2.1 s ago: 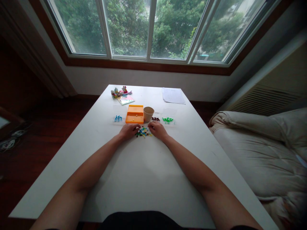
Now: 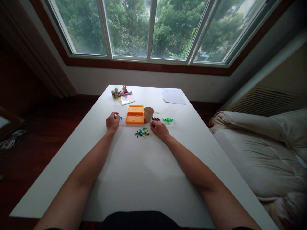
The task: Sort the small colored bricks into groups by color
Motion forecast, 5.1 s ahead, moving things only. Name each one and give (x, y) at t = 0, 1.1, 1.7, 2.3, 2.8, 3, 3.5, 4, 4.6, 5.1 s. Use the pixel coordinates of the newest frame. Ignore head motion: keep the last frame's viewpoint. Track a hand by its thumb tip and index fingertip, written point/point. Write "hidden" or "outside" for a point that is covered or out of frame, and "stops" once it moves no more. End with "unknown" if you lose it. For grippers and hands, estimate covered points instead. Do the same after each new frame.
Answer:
small brown brick: (151, 126) (153, 119) hidden hidden hidden hidden hidden hidden hidden hidden
left hand: (118, 116)/(118, 114) (135, 128)/(136, 128) (137, 131)/(138, 131) (138, 127)/(138, 127) (139, 128)/(140, 127) (139, 128)/(139, 127) (138, 129)/(140, 128) (138, 131)/(141, 130) (138, 130)/(138, 130) (139, 129)/(143, 128)
right hand: (152, 127)/(151, 127) (155, 123)/(153, 122) (150, 129)/(147, 128) (148, 129)/(144, 128) (146, 130)/(142, 129) (146, 130)/(141, 129) (147, 129)/(142, 128) (149, 128)/(148, 127) (151, 125)/(151, 125) (149, 127)/(147, 126)

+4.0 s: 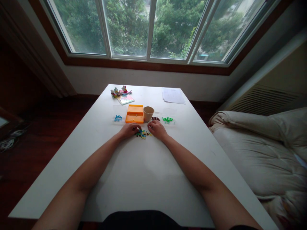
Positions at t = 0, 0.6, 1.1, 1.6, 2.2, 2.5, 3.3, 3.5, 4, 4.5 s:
small blue brick: hidden hidden hidden hidden hidden (139, 129) (136, 126) (136, 125) (119, 116) hidden
small green brick: hidden hidden hidden hidden (147, 129) (149, 128) (150, 126) (154, 121) (168, 117) hidden
left hand: (138, 131)/(141, 130) (138, 130)/(138, 130) (139, 129)/(143, 128) (139, 129)/(141, 130) (139, 130)/(141, 131) (138, 130)/(140, 131) (136, 128)/(137, 128) (136, 126)/(136, 127) (119, 115)/(119, 115) (127, 119)/(128, 118)
right hand: (149, 128)/(148, 127) (151, 124)/(150, 125) (149, 127)/(147, 126) (147, 130)/(146, 129) (148, 129)/(147, 129) (150, 128)/(149, 128) (151, 127)/(150, 127) (156, 122)/(155, 122) (169, 115)/(168, 116) (151, 129)/(151, 130)

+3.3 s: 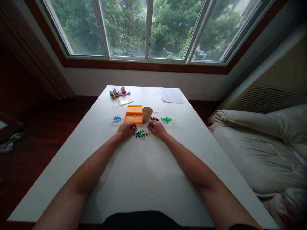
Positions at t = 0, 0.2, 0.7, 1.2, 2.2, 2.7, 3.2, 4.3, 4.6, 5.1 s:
small blue brick: (135, 127) (134, 126) (117, 117) hidden hidden hidden hidden hidden hidden hidden
small green brick: (149, 127) (153, 121) (166, 117) hidden hidden hidden hidden hidden hidden hidden
small blue brick: hidden hidden hidden hidden (134, 128) (133, 125) (117, 117) hidden hidden hidden
small green brick: hidden hidden hidden hidden hidden (143, 130) (149, 127) (164, 117) hidden hidden
left hand: (135, 128)/(135, 129) (135, 127)/(135, 127) (118, 116)/(117, 116) (126, 119)/(126, 119) (134, 130)/(135, 129) (133, 125)/(133, 125) (119, 117)/(117, 117) (141, 134)/(141, 130) (146, 139)/(148, 131) (144, 133)/(147, 131)
right hand: (149, 127)/(149, 128) (154, 122)/(153, 123) (167, 115)/(166, 116) (150, 129)/(149, 130) (150, 130)/(149, 130) (148, 130)/(142, 130) (151, 127)/(149, 127) (165, 116)/(164, 117) (169, 116)/(167, 115) (151, 129)/(152, 129)

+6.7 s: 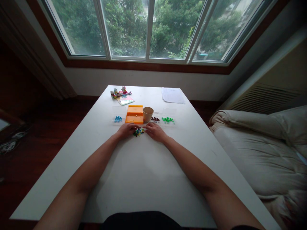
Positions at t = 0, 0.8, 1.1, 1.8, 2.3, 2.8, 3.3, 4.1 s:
small blue brick: hidden hidden hidden (135, 128) (134, 128) (128, 119) (117, 117) hidden
small green brick: hidden hidden hidden (152, 131) (154, 129) (154, 129) (155, 123) (171, 116)
left hand: (135, 129)/(139, 128) (135, 127)/(137, 128) (135, 130)/(136, 129) (134, 129)/(135, 129) (134, 129)/(135, 129) (128, 120)/(128, 120) (118, 117)/(117, 117) (144, 130)/(148, 130)
right hand: (146, 131)/(142, 128) (149, 128)/(147, 127) (150, 128)/(148, 128) (154, 131)/(152, 133) (157, 128)/(154, 130) (154, 130)/(154, 130) (156, 124)/(156, 124) (171, 116)/(171, 115)

